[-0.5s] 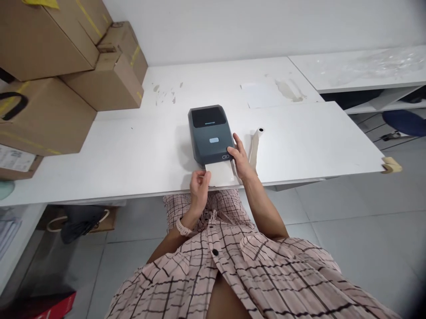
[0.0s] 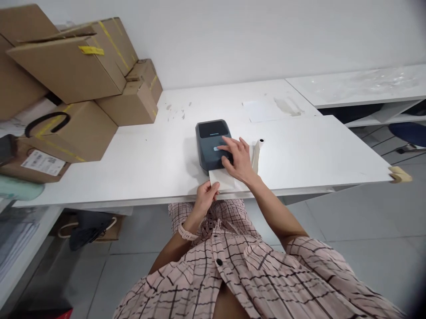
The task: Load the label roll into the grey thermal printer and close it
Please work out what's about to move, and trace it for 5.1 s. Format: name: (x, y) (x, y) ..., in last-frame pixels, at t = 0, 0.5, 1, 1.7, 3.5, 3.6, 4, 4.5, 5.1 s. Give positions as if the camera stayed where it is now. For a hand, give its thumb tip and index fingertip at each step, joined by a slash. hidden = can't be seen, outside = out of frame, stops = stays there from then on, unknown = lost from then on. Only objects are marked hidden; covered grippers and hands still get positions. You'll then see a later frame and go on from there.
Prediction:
grey thermal printer with hinged lid: (214, 145) (214, 145) (216, 146) (212, 128) (210, 132) (210, 131) (209, 129) (214, 130) (213, 128)
large white label roll: (213, 142) (213, 142) (213, 142) (213, 142) (238, 127) stops
small white paper roll with black core: (260, 143) (260, 143) (260, 143) (260, 143) (260, 143) (260, 143) (252, 142) (212, 143) (210, 147)
left hand: (219, 182)/(215, 192) (203, 161)/(196, 153) (201, 163)/(197, 153) (205, 148)/(198, 136) (201, 151)/(199, 137) unknown
right hand: (223, 159)/(221, 139) (236, 153)/(236, 141) (241, 157)/(236, 148) (220, 100)/(227, 78) (237, 130)/(235, 112) (247, 128)/(243, 113) (250, 146)/(246, 145) (210, 147)/(208, 143) (216, 158)/(210, 157)

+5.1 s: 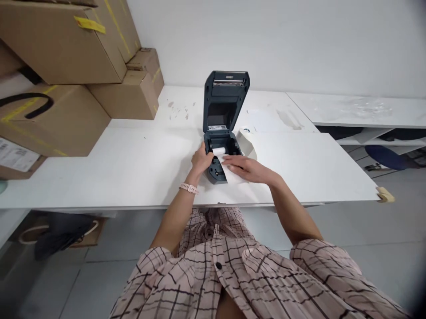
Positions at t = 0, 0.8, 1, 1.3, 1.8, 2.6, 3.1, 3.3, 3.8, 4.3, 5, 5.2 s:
grey thermal printer with hinged lid: (222, 132) (220, 131) (220, 131) (221, 131) (222, 130) (234, 145) (226, 150) (226, 150) (225, 151) (229, 149) (227, 135) (225, 130)
right hand: (229, 167)/(220, 164) (225, 190)/(217, 169) (225, 189)/(217, 170) (226, 188)/(220, 170) (232, 190)/(225, 174) (260, 123)/(241, 115) (239, 158)/(246, 143) (240, 158)/(249, 143) (236, 159)/(247, 142) (228, 167)/(224, 155) (255, 113)/(259, 86) (243, 100)/(250, 71)

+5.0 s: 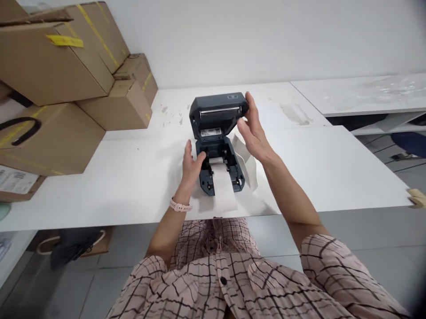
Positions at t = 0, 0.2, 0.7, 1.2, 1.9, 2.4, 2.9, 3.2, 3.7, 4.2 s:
grey thermal printer with hinged lid: (218, 144) (216, 138) stops
large white label roll: (241, 139) (241, 139) (241, 139) (241, 139) (241, 139) (242, 137) (236, 128) (213, 155) stops
small white paper roll with black core: (216, 161) (216, 161) (215, 159) (221, 163) (265, 153) stops
left hand: (205, 150)/(191, 137) (211, 159)/(198, 143) (208, 163)/(197, 141) (203, 164)/(196, 142) (204, 165)/(201, 146) (203, 165)/(199, 145) (204, 165)/(198, 143) (204, 165)/(196, 143) (205, 164)/(196, 141) (204, 161)/(200, 145)
right hand: (242, 122)/(246, 89) (229, 106)/(236, 71) (217, 157)/(214, 159) (227, 168)/(212, 162) (261, 160)/(261, 149) (246, 145)/(239, 129) (232, 141)/(229, 120) (221, 165)/(207, 152) (213, 167)/(204, 153) (213, 194)/(209, 178)

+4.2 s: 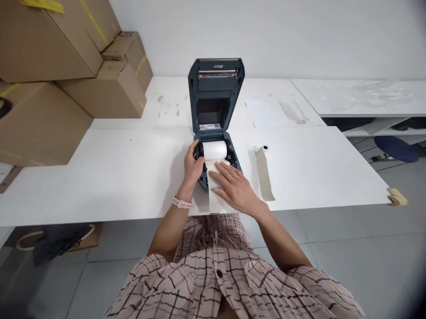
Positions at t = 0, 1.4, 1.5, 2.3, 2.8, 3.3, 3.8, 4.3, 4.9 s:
grey thermal printer with hinged lid: (215, 130) (219, 157) (219, 156) (218, 157) (223, 155) (223, 155) (224, 157) (219, 138) (216, 134)
left hand: (203, 156)/(199, 140) (210, 170)/(198, 154) (210, 172)/(198, 156) (224, 196)/(220, 204) (205, 191)/(206, 201) (208, 185)/(195, 167) (198, 185)/(195, 167) (203, 148)/(189, 131) (203, 159)/(195, 140)
right hand: (211, 191)/(208, 175) (235, 169)/(237, 147) (236, 170)/(237, 148) (238, 168)/(237, 148) (230, 179)/(232, 156) (223, 183)/(223, 163) (254, 178)/(252, 161) (261, 87)/(254, 57) (212, 158)/(199, 140)

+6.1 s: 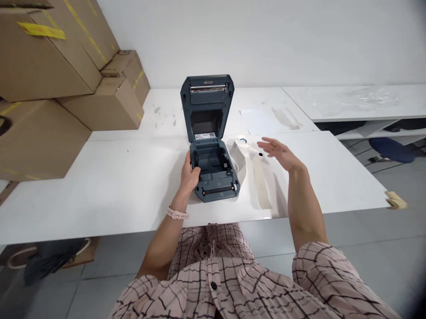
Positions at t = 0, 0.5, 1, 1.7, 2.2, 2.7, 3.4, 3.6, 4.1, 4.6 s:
grey thermal printer with hinged lid: (211, 141) (210, 140) (210, 141) (210, 140) (210, 141) (218, 164) stops
small white paper roll with black core: (260, 157) (217, 153) (208, 165) stops
right hand: (263, 151)/(259, 140) (220, 161)/(213, 155) (215, 178)/(207, 173) (218, 195)/(209, 187) (245, 112)/(240, 91) (248, 138)/(226, 136) (229, 175)/(234, 156) (230, 175)/(233, 156) (227, 181)/(236, 158) (232, 185)/(231, 163)

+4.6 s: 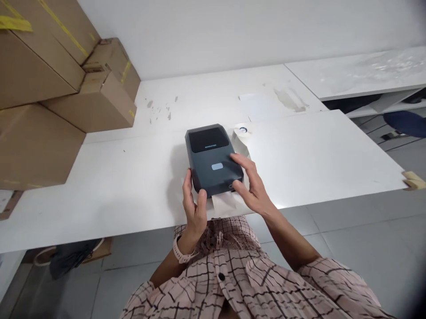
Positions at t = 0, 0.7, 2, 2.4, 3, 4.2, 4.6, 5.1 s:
grey thermal printer with hinged lid: (213, 159) (205, 131) stops
large white label roll: (242, 135) (242, 135) (242, 135) (242, 135) hidden (209, 154) stops
small white paper roll with black core: (209, 158) (209, 158) (277, 157) (264, 156) stops
left hand: (201, 187)/(189, 168) (205, 159)/(188, 141) (196, 163)/(187, 141) (196, 163)/(188, 141) (198, 164)/(188, 140) (206, 166)/(192, 149) (211, 175)/(193, 155) (205, 182)/(228, 172)
right hand: (231, 181)/(229, 156) (220, 65)/(221, 41) (274, 163)/(272, 155) (267, 149)/(262, 131) unknown

